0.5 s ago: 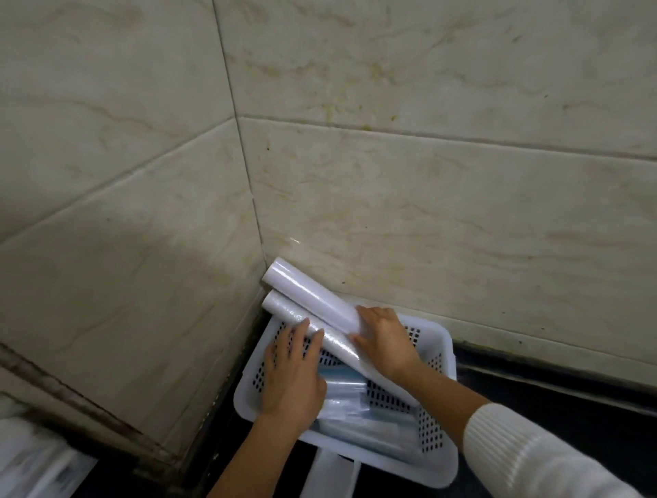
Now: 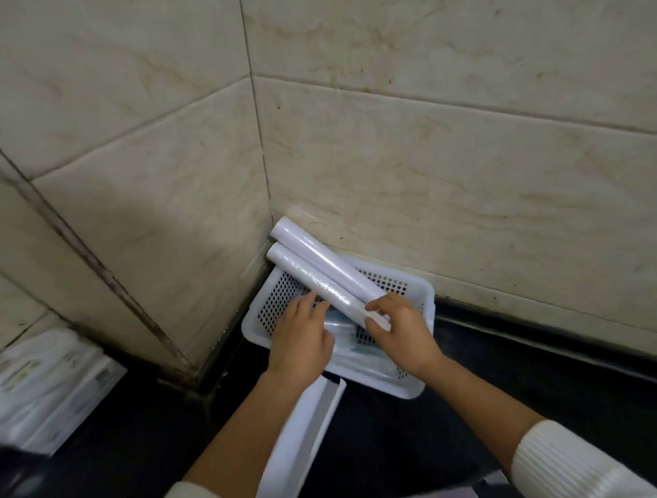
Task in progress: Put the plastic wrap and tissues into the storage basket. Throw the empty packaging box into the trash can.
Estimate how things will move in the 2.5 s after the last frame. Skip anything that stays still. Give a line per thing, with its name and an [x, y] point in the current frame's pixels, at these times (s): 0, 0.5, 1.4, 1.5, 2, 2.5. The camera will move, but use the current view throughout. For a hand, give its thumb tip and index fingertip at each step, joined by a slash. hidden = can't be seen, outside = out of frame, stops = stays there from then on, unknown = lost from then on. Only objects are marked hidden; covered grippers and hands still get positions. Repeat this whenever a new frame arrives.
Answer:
long white plastic wrap box: [298, 444] [298, 444] outside hidden hidden hidden
left hand: [327, 327]/[328, 299] [318, 495]/[286, 449] unknown
right hand: [367, 318]/[364, 306] outside/[406, 492] outside unknown

